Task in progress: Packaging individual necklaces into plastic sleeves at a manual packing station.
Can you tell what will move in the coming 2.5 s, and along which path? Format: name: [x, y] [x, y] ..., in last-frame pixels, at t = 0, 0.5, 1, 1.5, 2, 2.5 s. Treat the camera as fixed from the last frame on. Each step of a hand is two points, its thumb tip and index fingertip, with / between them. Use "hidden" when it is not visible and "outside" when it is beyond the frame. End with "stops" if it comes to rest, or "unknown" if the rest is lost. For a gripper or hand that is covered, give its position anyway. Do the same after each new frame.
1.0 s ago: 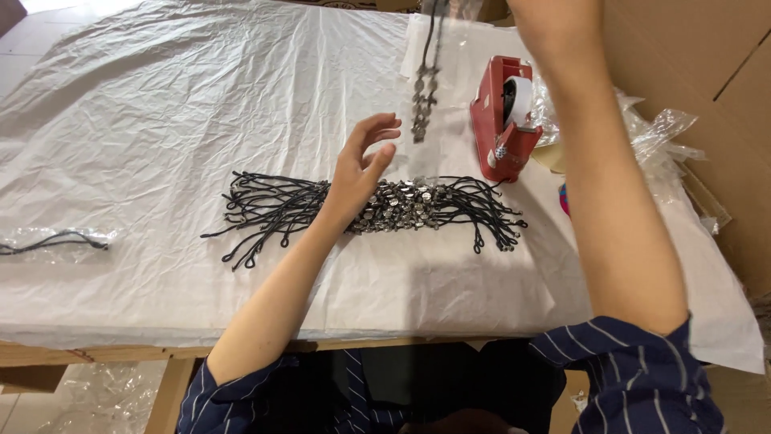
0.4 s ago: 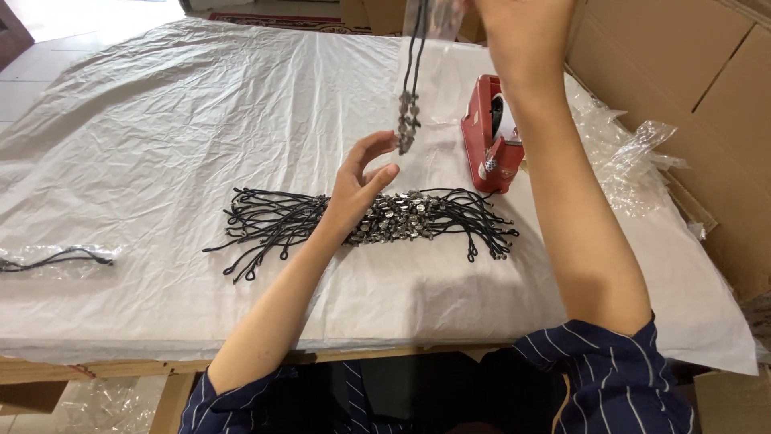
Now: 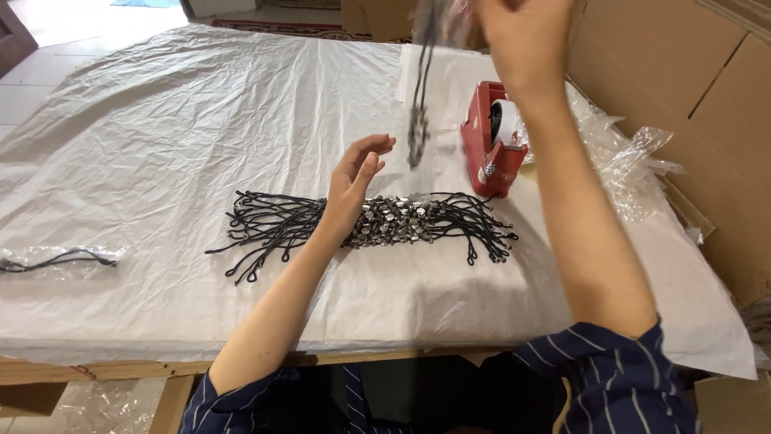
clear plastic sleeve with black cord necklace: [424, 75] [463, 88] [427, 119] [458, 95] [409, 207] [381, 260]
left hand: [376, 154]/[386, 137] [381, 154]/[395, 146] [404, 177]/[414, 163] [418, 202]/[415, 167] [359, 162]/[361, 154] [345, 184]/[368, 168]
right hand: outside/[492, 6] [539, 121]/[552, 128] [576, 37]/[595, 40] outside [499, 233]/[490, 250] [408, 348]/[406, 343]

